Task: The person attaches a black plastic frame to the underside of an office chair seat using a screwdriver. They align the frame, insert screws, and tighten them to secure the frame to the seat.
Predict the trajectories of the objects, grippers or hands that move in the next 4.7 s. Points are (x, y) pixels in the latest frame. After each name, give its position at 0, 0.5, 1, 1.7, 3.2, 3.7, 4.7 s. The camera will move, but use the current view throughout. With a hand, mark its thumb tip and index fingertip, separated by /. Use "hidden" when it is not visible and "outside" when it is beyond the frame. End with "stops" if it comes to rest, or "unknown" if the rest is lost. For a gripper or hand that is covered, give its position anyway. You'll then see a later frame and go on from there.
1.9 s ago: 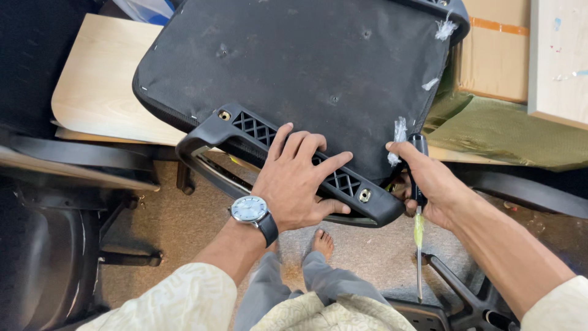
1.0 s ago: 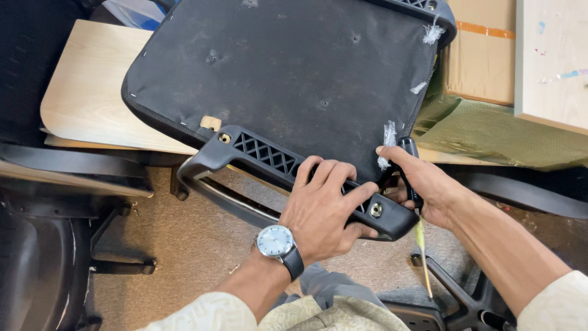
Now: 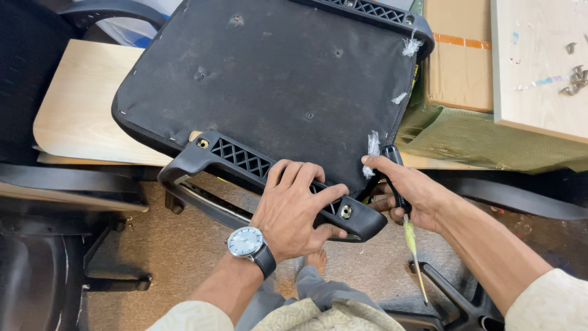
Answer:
left hand: (343, 237)/(344, 192) (343, 235)/(340, 191) (342, 236)/(335, 189) (335, 223)/(330, 185) (340, 219)/(326, 191) (345, 247)/(328, 197) (347, 239)/(334, 193)

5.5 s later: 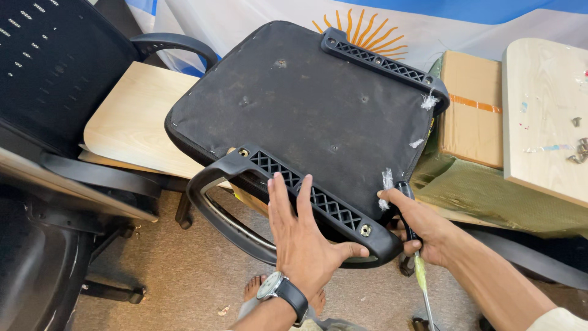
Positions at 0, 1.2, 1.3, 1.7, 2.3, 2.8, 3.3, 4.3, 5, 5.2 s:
black plastic armrest frame: (294, 190) (301, 192) (300, 192) (298, 194) (303, 189) (308, 184) (308, 189) (308, 173) (311, 168) (314, 173)
black-handled screwdriver with yellow tape: (416, 255) (417, 253) (418, 254) (416, 254) (419, 252) (420, 241) (410, 220) (414, 215) (415, 223) (417, 224)
left hand: (368, 255)/(304, 173) (358, 238)/(286, 196) (359, 240)/(286, 196) (357, 240)/(283, 200) (356, 239)/(290, 194) (365, 213)/(290, 186) (361, 213)/(285, 188) (326, 200)/(321, 192) (330, 200)/(322, 196) (328, 202)/(327, 201)
right hand: (381, 193)/(390, 212) (383, 193)/(390, 213) (383, 194)/(388, 214) (382, 194)/(388, 216) (388, 188)/(392, 212) (389, 179)/(389, 207) (387, 243)/(397, 220) (387, 247)/(389, 226) (393, 244)/(402, 218) (393, 245)/(402, 215)

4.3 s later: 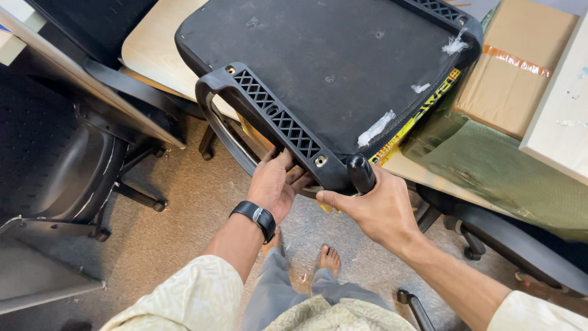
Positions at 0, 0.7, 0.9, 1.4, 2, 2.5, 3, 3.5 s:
black-handled screwdriver with yellow tape: (361, 174) (361, 181) (360, 183) (351, 182) (346, 185) (332, 189) (341, 197) (355, 189)
left hand: (289, 147)/(293, 142) (290, 147)/(290, 145) (288, 148)/(292, 150) (288, 142)/(292, 147) (290, 149)/(292, 150) (282, 154)/(290, 159) (303, 147)/(285, 151) (314, 169)/(289, 161)
right hand: (322, 197)/(336, 181) (329, 195)/(352, 176) (327, 195)/(351, 173) (325, 191)/(348, 172) (323, 190)/(349, 166) (316, 198)/(343, 170) (323, 200)/(348, 175) (328, 196)/(353, 179)

